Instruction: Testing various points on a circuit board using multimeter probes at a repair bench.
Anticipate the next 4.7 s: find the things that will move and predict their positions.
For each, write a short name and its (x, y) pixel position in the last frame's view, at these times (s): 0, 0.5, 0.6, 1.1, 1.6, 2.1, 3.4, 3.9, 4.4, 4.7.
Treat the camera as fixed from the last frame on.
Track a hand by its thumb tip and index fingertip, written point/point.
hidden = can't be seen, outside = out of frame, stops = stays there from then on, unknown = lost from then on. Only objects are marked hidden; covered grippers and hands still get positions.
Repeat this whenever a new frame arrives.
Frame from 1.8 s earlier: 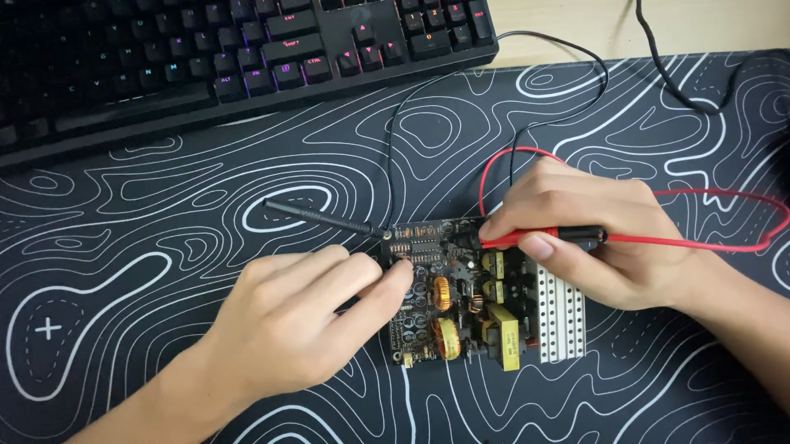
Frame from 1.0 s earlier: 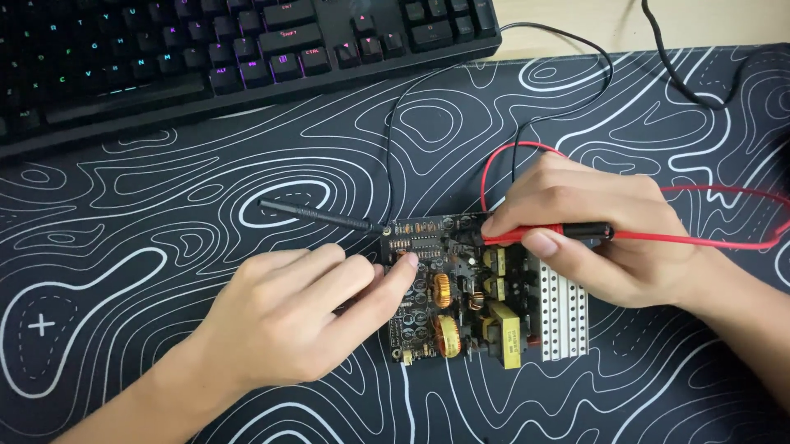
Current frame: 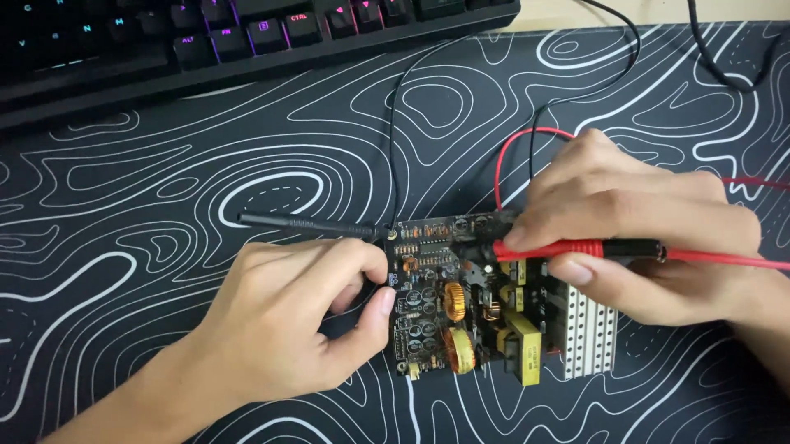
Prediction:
red multimeter probe: (570, 248) (534, 257) (535, 257) (533, 260) (536, 257) (539, 254) (542, 252) (546, 251) (551, 251) (496, 325)
black multimeter probe: (311, 226) (326, 193) (320, 205) (317, 216) (315, 218) (313, 219) (312, 219) (312, 221) (312, 221) (309, 229)
left hand: (384, 287)/(369, 293) (383, 278)/(377, 262) (381, 280)/(347, 285) (391, 284)/(331, 303) (391, 284)/(331, 304) (391, 286)/(331, 304) (390, 284)/(328, 306) stops
right hand: (556, 256)/(516, 239) (533, 273)/(490, 254) (531, 274)/(487, 254) (529, 273)/(488, 256) (534, 267)/(495, 254) (537, 269)/(498, 248) (545, 263)/(510, 245) (549, 258)/(517, 247) (551, 257)/(523, 246) (538, 354)/(503, 342)

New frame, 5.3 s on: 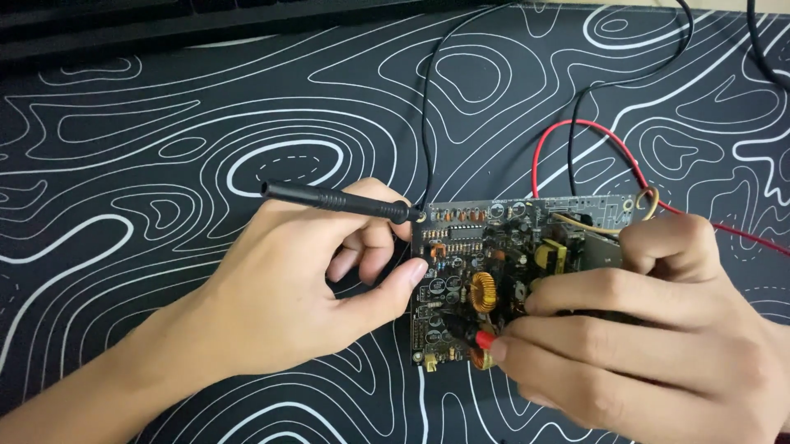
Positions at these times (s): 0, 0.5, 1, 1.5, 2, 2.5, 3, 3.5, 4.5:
red multimeter probe: (485, 339) (481, 339) (492, 344) (493, 339) (599, 272) (601, 206) (576, 225) (578, 237) (647, 183)
black multimeter probe: (339, 201) (338, 201) (338, 201) (332, 204) (333, 207) (332, 208) (332, 211) stops
left hand: (415, 272)/(351, 297) (414, 269)/(359, 290) (412, 240)/(362, 285) (393, 216)/(382, 270) (391, 217)/(380, 274) (394, 216)/(386, 273) (396, 218)/(387, 275) (397, 220)/(381, 280) (397, 220)/(393, 271)
right hand: (510, 352)/(513, 362) (517, 355)/(502, 352) (537, 395)/(506, 351) (535, 384)/(512, 346) (624, 289)/(567, 259) (627, 188)/(573, 191) (588, 236)/(536, 218) (596, 247)/(536, 227) (692, 146)/(618, 161)

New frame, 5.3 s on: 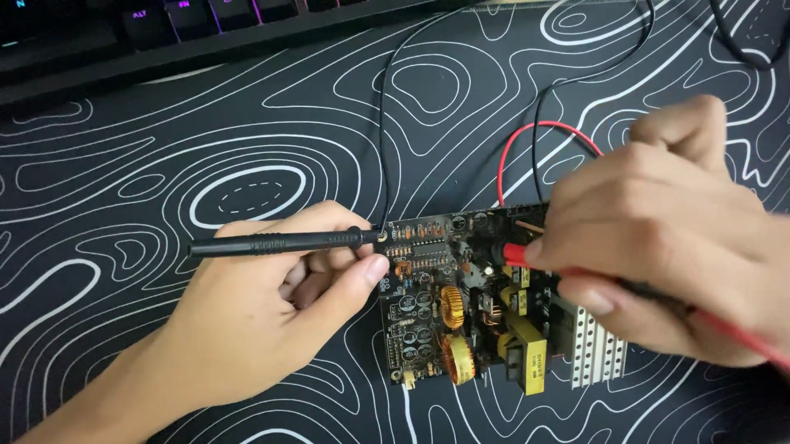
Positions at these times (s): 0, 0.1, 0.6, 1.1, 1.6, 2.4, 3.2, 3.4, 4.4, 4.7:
red multimeter probe: (580, 273) (516, 260) (513, 266) (605, 196) (586, 170) (571, 186) (605, 199) (635, 181) (660, 204) (661, 237)
black multimeter probe: (284, 243) (286, 242) (288, 249) (284, 252) (283, 256) (276, 257) (281, 264) (283, 265) (262, 283) (263, 284)
left hand: (380, 270)/(369, 279) (381, 269)/(363, 285) (379, 267)/(364, 286) (380, 271)/(373, 277) (379, 273)/(368, 280) (375, 277)/(366, 282) (379, 281)/(375, 279) (378, 281)/(376, 272) (369, 288)/(362, 273) (370, 286)/(361, 270)
right hand: (581, 285)/(533, 258) (566, 301)/(531, 263) (544, 323)/(536, 283) (584, 195)/(567, 178) (576, 155)/(555, 159) (564, 205)/(537, 185) (598, 199)/(561, 191) (612, 195)/(587, 186) (611, 213)/(580, 207) (633, 253)/(573, 254)

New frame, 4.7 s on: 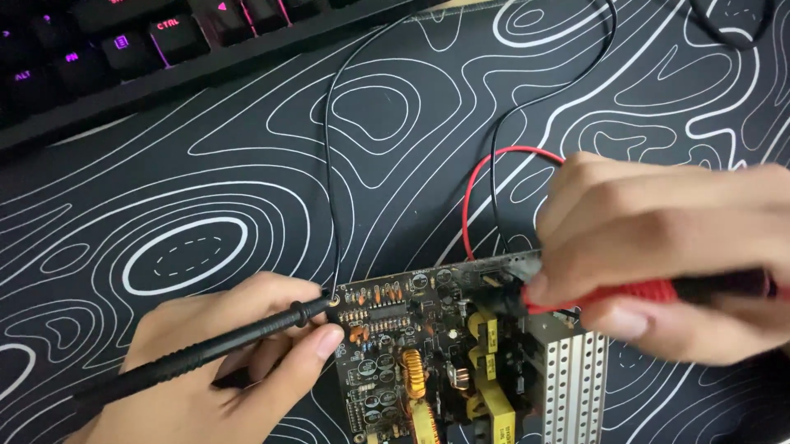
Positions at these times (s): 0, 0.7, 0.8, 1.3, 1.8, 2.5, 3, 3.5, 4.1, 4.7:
red multimeter probe: (630, 292) (618, 374) (646, 331) (590, 226) (592, 220) (588, 262) (551, 323) (457, 343) (427, 347) (427, 346)
black multimeter probe: (206, 350) (205, 357) (204, 356) (205, 347) (211, 345) (221, 344) (223, 346) (227, 353) (227, 354) (220, 356)
left hand: (329, 334)/(320, 315) (332, 338)/(324, 322) (331, 338)/(324, 325) (329, 334)/(324, 314) (333, 333)/(328, 314) (345, 341)/(331, 331) (375, 360)/(339, 323) (377, 361)/(335, 329) (365, 353)/(330, 341) (367, 347)/(325, 349)
right hand: (598, 315)/(535, 306) (571, 364)/(519, 337) (611, 335)/(543, 319) (559, 238)/(526, 252) (565, 235)/(521, 248) (592, 277)/(519, 272) (564, 337)/(493, 323) (530, 390)/(470, 344) (497, 393)/(439, 349) (497, 388)/(437, 340)

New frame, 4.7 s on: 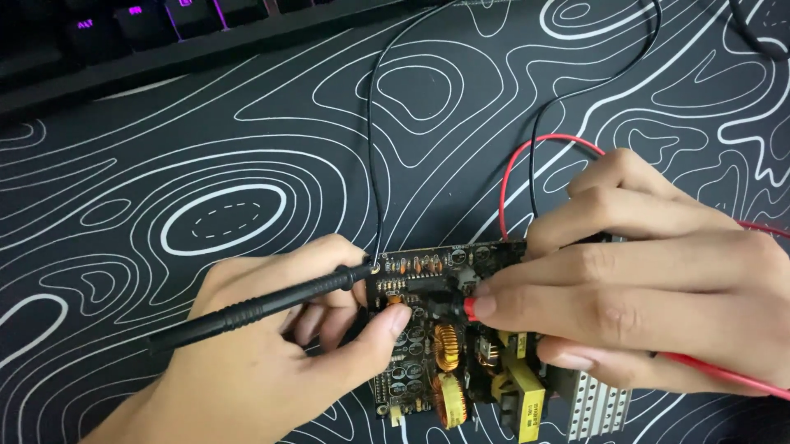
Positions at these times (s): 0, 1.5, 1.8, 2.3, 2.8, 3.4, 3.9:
red multimeter probe: (470, 308) (489, 307) (491, 307) (499, 311) (533, 376) (519, 373) (497, 323)
black multimeter probe: (259, 308) (259, 307) (260, 309) (259, 321) (316, 342) (316, 339) (284, 331)
circuit board with heatsink: (495, 342) (495, 342) (495, 342) (496, 341) (505, 331) (500, 325) (493, 321)
left hand: (400, 312)/(361, 311) (392, 317)/(364, 304) (392, 318)/(365, 298) (389, 321)/(359, 314) (384, 330)/(368, 318) (388, 324)/(365, 310) (386, 319)/(359, 300)
right hand: (543, 349)/(479, 304) (571, 344)/(500, 304) (577, 345)/(503, 306) (585, 344)/(508, 311) (592, 364)/(534, 341) (616, 332)/(522, 344) (518, 336)/(498, 328)

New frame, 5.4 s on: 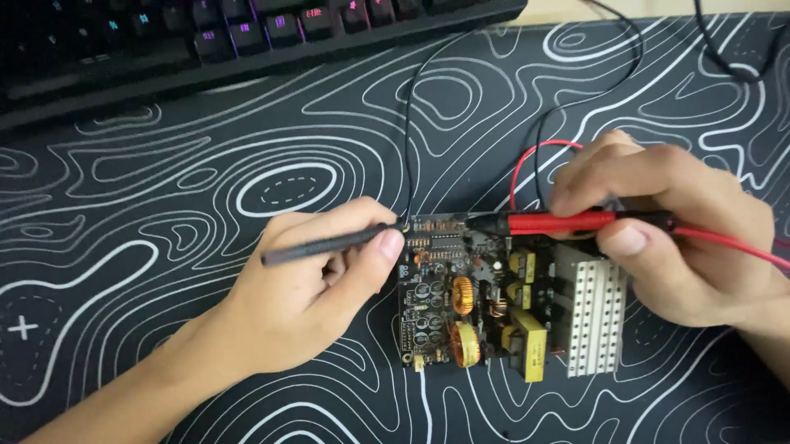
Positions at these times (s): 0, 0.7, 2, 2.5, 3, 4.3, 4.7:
red multimeter probe: (570, 223) (555, 267) (535, 277) (548, 255) (548, 235) (535, 225) (539, 228)
black multimeter probe: (331, 243) (308, 274) (331, 219) (329, 219) (332, 221) (334, 236) (329, 226)
left hand: (394, 246)/(389, 272) (335, 274)/(306, 320) (370, 238)/(379, 220) (370, 239)/(382, 226) (372, 239)/(383, 227) (382, 248)/(400, 219) (378, 247)/(397, 226)
right hand: (621, 231)/(579, 197) (574, 291)/(550, 254) (579, 297)/(544, 272) (581, 265)/(551, 248) (580, 243)/(549, 221) (577, 233)/(536, 209) (576, 237)/(532, 211)

